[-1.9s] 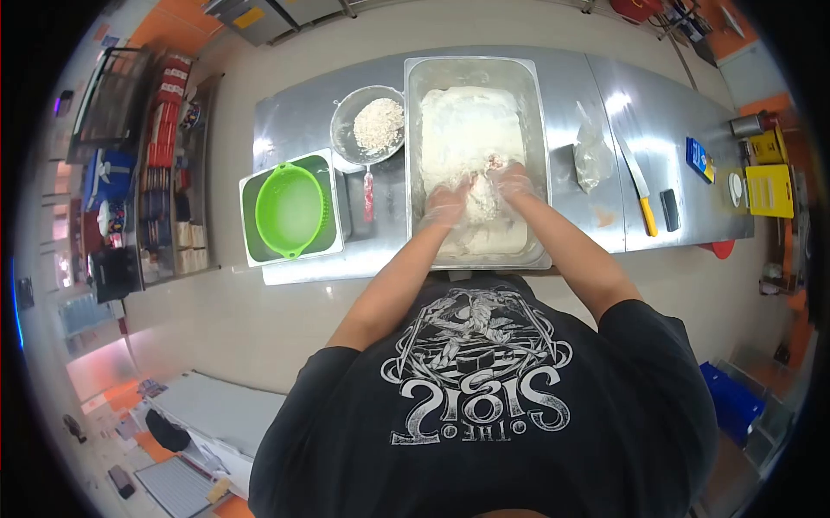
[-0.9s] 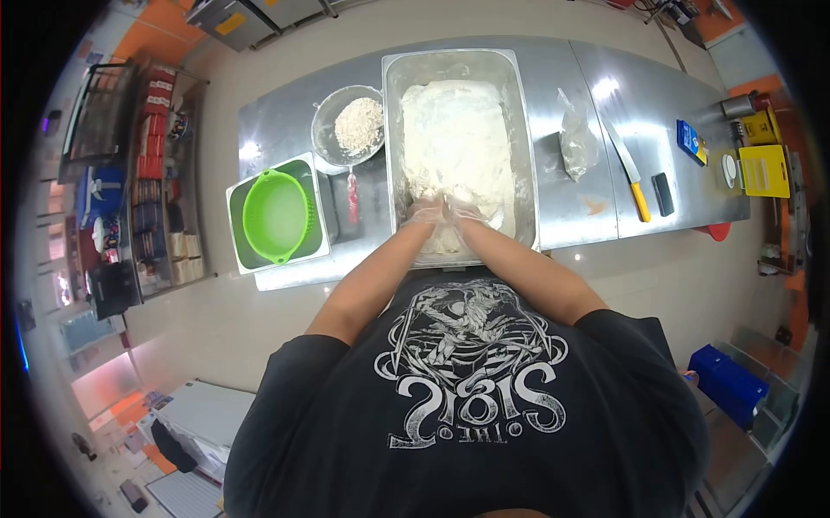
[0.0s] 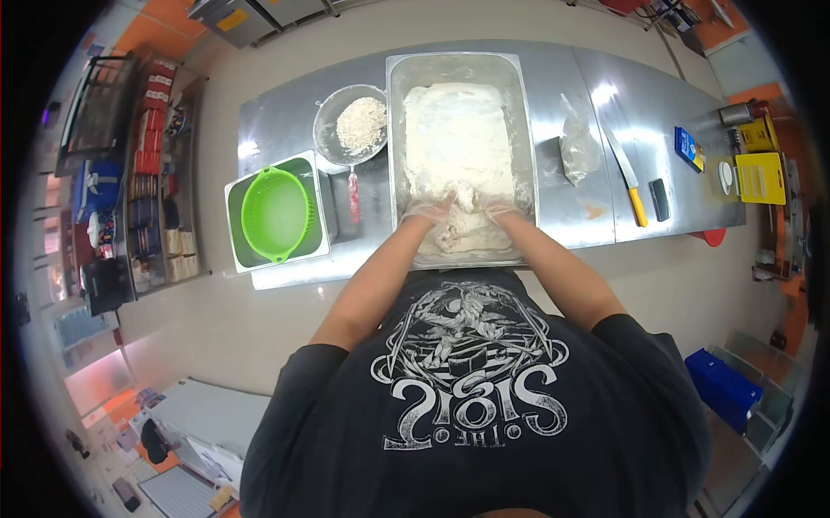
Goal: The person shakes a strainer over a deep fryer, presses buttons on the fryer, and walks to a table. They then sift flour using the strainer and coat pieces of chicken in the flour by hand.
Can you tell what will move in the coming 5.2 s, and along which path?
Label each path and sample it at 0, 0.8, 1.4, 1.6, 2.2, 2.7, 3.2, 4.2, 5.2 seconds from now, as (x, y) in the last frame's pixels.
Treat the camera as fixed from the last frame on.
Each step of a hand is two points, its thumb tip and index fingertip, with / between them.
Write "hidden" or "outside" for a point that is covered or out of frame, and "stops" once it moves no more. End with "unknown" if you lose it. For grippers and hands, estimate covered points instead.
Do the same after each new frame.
flour-coated chicken pieces: (459, 218) (445, 200) (454, 226) (457, 212) (435, 180) (457, 227) (465, 213) (456, 234) (465, 226)
left hand: (454, 195)/(431, 198) (453, 212)/(434, 206) (459, 206)/(444, 210) (458, 195)/(445, 201) (453, 196)/(433, 194) (452, 201)/(437, 200) (452, 188)/(434, 189) (458, 202)/(444, 217) (456, 203)/(436, 211)
right hand: (473, 197)/(482, 194) (447, 173)/(450, 161) (452, 204)/(456, 209) (458, 195)/(467, 201) (443, 197)/(448, 186) (474, 207)/(475, 209) (462, 189)/(475, 186) (452, 217)/(456, 220) (482, 210)/(488, 208)

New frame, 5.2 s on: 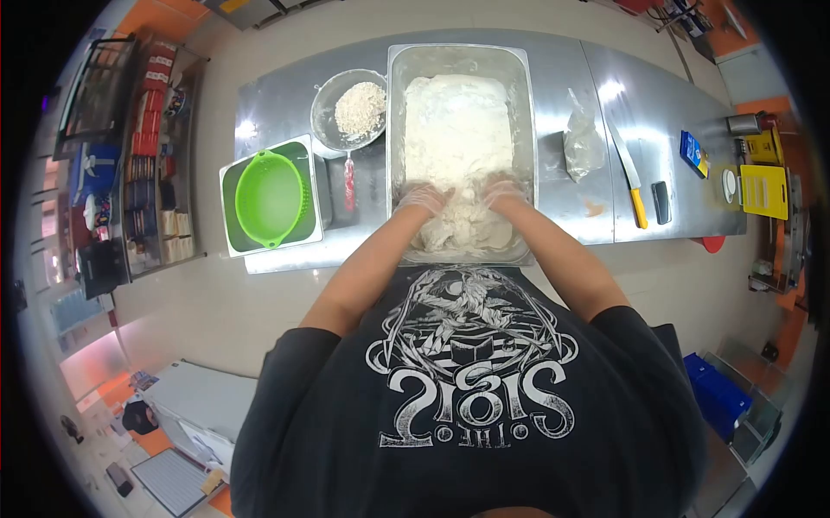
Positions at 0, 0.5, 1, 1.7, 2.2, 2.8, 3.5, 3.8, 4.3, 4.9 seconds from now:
flour-coated chicken pieces: (462, 218) (453, 220) (446, 191) (452, 230) (458, 188) (452, 221) (458, 217) (459, 210) (460, 227) (467, 196)
left hand: (453, 194)/(433, 200) (449, 188)/(449, 209) (450, 214)/(428, 204) (452, 204)/(435, 212) (464, 201)/(441, 188) (449, 180)/(428, 178) (459, 193)/(440, 185) (449, 203)/(432, 185) (449, 224)/(430, 217) (461, 181)/(439, 182)
right hand: (480, 201)/(486, 200) (442, 196)/(461, 196) (445, 153)/(454, 147) (447, 201)/(459, 210) (464, 189)/(480, 182) (468, 201)/(470, 198) (464, 183)/(482, 196) (470, 180)/(483, 192) (483, 214)/(491, 209) (466, 180)/(492, 172)

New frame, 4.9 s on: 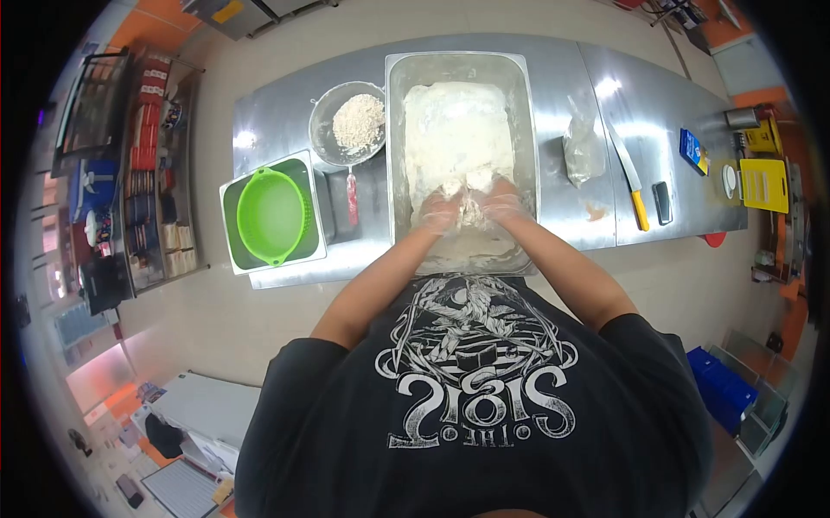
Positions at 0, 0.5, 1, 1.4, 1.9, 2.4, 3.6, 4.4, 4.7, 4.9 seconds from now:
flour-coated chicken pieces: (469, 207) (431, 186) (467, 228) (456, 234) (454, 204) (458, 239) (468, 229) (464, 226) (454, 222) (459, 243)
left hand: (463, 192)/(440, 193) (452, 213)/(440, 206) (448, 194)/(434, 190) (451, 205)/(454, 222) (445, 202)/(428, 207) (455, 218)/(448, 209) (457, 216)/(438, 214) (451, 215)/(430, 205) (451, 203)/(427, 196) (460, 194)/(435, 190)
right hand: (468, 192)/(493, 181) (417, 152)/(416, 140) (455, 174)/(469, 173) (457, 212)/(475, 214) (460, 211)/(473, 204) (456, 221)/(467, 230) (477, 207)/(479, 200) (472, 188)/(479, 197) (441, 199)/(443, 183) (456, 212)/(462, 206)

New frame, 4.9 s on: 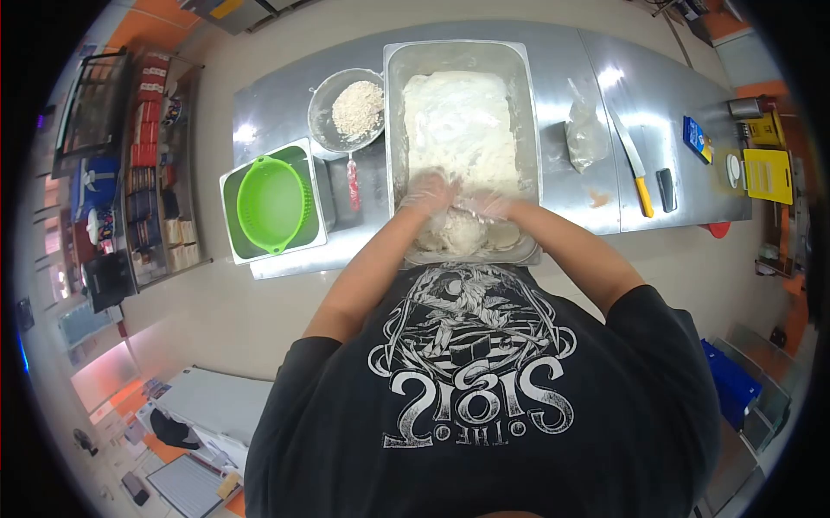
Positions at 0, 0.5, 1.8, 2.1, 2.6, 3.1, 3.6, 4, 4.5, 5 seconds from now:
flour-coated chicken pieces: (460, 228) (457, 224) (457, 228) (468, 218) (450, 197) (459, 212) (452, 227) (460, 194) (443, 200) (463, 223)
left hand: (460, 178)/(436, 176) (454, 196)/(439, 211) (452, 213)/(442, 218) (464, 195)/(471, 200) (456, 219)/(427, 208) (452, 194)/(438, 190) (464, 196)/(465, 209) (445, 227)/(435, 222) (449, 208)/(424, 207) (459, 219)/(443, 211)
right hand: (457, 197)/(463, 191) (459, 197)/(459, 209) (466, 209)/(464, 222) (465, 197)/(468, 201) (453, 161)/(464, 145) (474, 185)/(482, 184) (451, 208)/(459, 219) (470, 188)/(494, 190) (439, 195)/(446, 182) (471, 213)/(479, 206)

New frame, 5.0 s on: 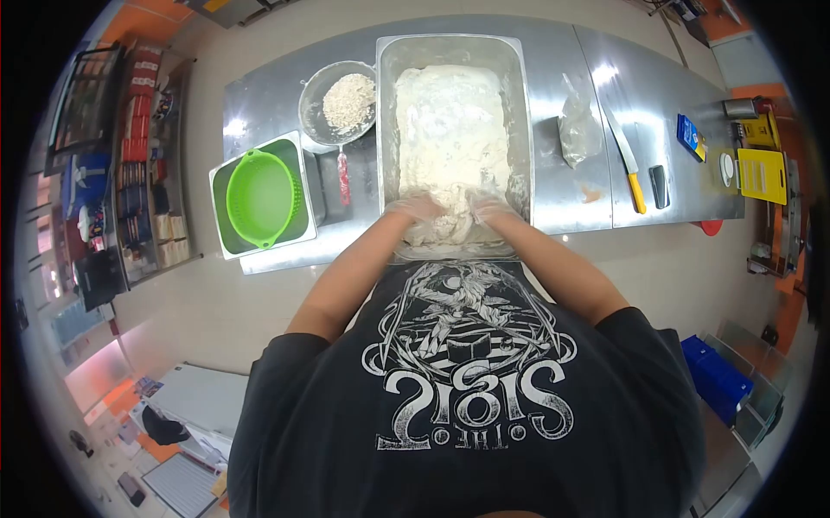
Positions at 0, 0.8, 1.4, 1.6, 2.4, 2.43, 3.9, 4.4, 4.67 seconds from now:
flour-coated chicken pieces: (454, 218) (443, 185) (456, 212) (452, 222) (451, 197) (450, 194) (463, 207) (455, 201) (462, 205)
left hand: (451, 213)/(434, 205) (439, 201)/(424, 195) (443, 197)/(429, 204) (441, 203)/(430, 207) (446, 209)/(425, 203) (446, 203)/(425, 198) (453, 185)/(444, 191) (435, 201)/(433, 190) (446, 185)/(429, 182)
right hand: (462, 208)/(470, 200) (449, 153)/(458, 147) (465, 198)/(476, 189) (449, 200)/(453, 209) (451, 177)/(463, 166) (448, 178)/(459, 167) (466, 203)/(474, 193) (455, 190)/(449, 175) (473, 183)/(474, 175)

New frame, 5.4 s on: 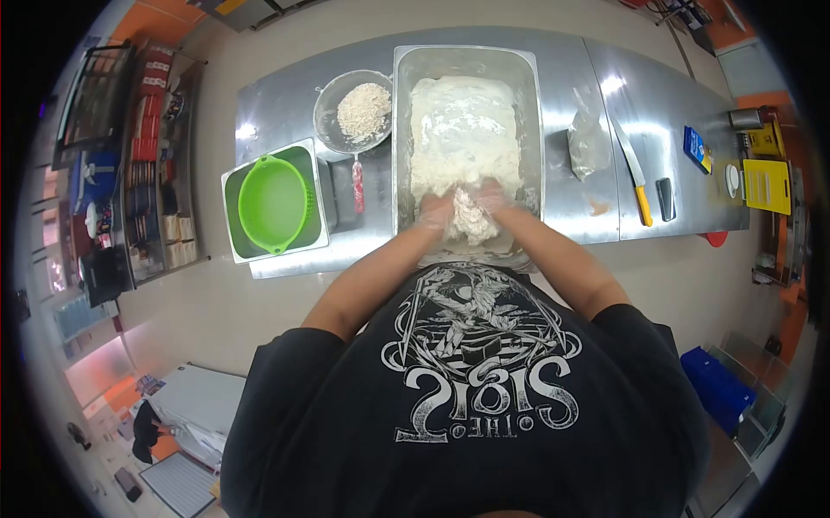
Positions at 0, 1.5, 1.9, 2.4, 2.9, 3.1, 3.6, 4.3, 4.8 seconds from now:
flour-coated chicken pieces: (471, 216) (459, 220) (448, 197) (462, 224) (455, 222) (460, 200) (450, 196) (455, 217) (464, 209)
left hand: (454, 190)/(434, 196) (452, 196)/(442, 198) (457, 205)/(439, 198) (446, 209)/(436, 201) (451, 194)/(458, 214) (444, 181)/(435, 193) (448, 178)/(429, 174) (449, 192)/(430, 213) (449, 187)/(422, 184)
right hand: (461, 185)/(478, 182) (461, 192)/(473, 205) (444, 174)/(447, 164) (471, 207)/(481, 200) (459, 195)/(455, 215) (470, 180)/(485, 187) (448, 184)/(452, 173) (460, 196)/(460, 211) (474, 179)/(486, 176)

